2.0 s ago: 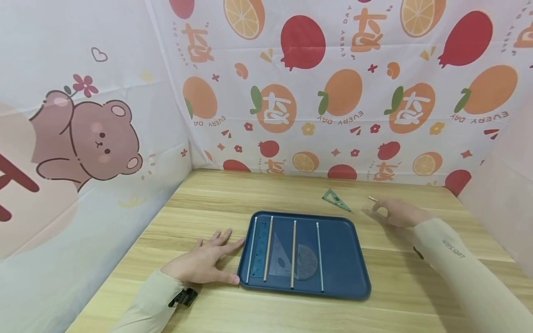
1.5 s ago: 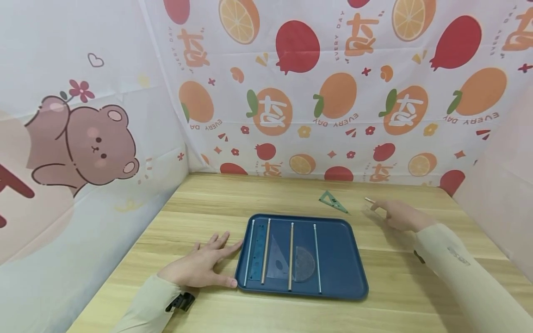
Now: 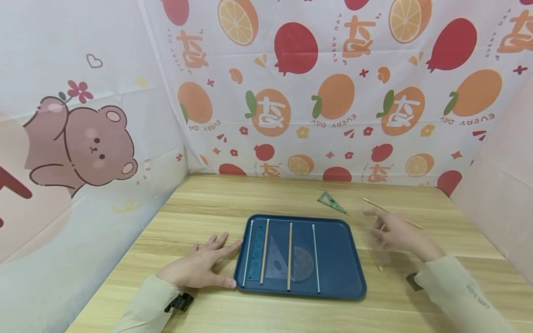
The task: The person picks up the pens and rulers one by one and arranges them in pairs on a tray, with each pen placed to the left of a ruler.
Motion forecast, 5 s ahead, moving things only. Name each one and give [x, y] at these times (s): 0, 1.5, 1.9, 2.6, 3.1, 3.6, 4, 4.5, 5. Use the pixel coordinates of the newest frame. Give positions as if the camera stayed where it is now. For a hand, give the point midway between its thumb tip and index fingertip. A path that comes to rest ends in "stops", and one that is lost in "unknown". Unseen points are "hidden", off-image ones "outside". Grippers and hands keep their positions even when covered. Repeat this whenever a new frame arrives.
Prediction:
clear straight ruler: [374, 244] [338, 253] [334, 257] [326, 258] stops
right hand: [353, 225] [320, 240] [316, 242] [310, 248] [308, 250] [308, 251] [308, 253] [314, 245] [327, 228]

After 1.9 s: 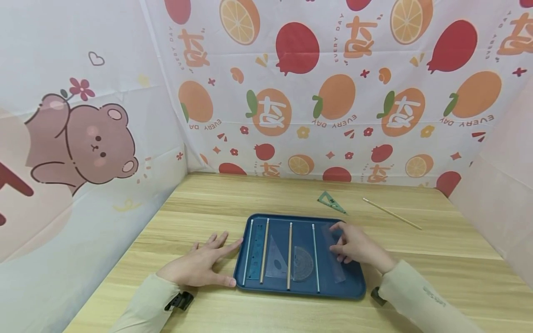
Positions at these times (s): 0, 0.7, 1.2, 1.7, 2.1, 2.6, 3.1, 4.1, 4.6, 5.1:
clear straight ruler: [334, 256] [326, 257] stops
right hand: [316, 242] [310, 248] [308, 249] [308, 251] [308, 252] [314, 245] [327, 227] [363, 204] [377, 204] [380, 207]

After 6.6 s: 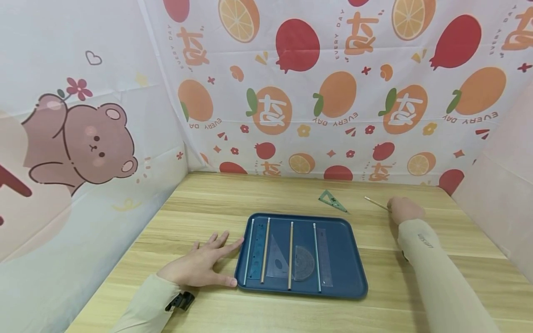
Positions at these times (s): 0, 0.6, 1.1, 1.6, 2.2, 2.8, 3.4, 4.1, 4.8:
wooden pencil: [393, 212] [393, 211] [390, 210] [387, 208] [381, 212] [380, 222] [369, 232] [356, 241] [354, 237]
right hand: [379, 210] [379, 213] [376, 211] [371, 207] [366, 208] [365, 216] [352, 224] [339, 232] [335, 230]

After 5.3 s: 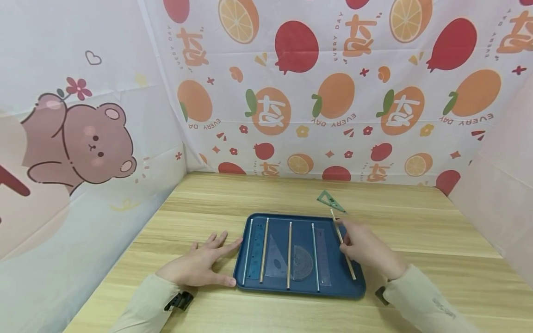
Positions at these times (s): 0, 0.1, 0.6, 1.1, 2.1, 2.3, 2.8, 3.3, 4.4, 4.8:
wooden pencil: [342, 243] [340, 245] [335, 251] [334, 253] [330, 255] stops
right hand: [324, 234] [322, 236] [317, 242] [314, 245] [313, 246] [313, 246] [314, 245] [317, 239] [325, 208] [322, 200]

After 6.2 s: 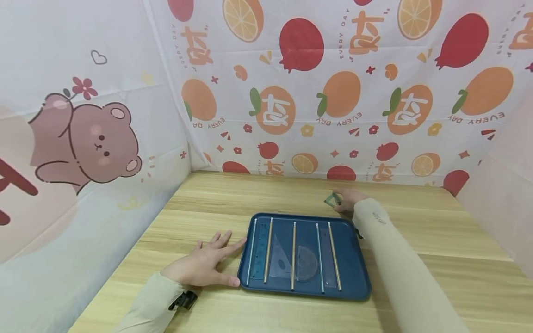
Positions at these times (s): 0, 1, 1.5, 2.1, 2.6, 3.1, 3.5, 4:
green triangle ruler: [335, 201] [338, 205] [349, 207] [355, 209] [356, 212] [357, 212] stops
right hand: [321, 199] [326, 207] [336, 208] [343, 208] [344, 208] [343, 207] [345, 206] [348, 207]

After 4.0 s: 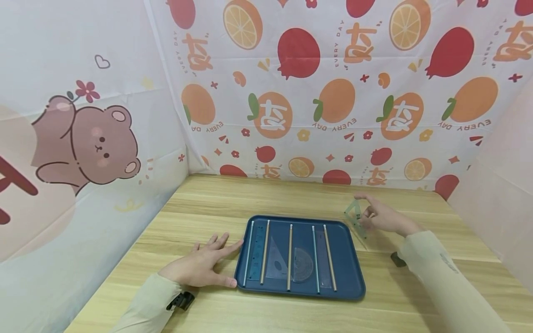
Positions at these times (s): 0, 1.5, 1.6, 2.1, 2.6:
green triangle ruler: [356, 216] [357, 232] [354, 233] [344, 237] [341, 242]
right hand: [343, 209] [345, 226] [343, 227] [335, 232] [329, 234]

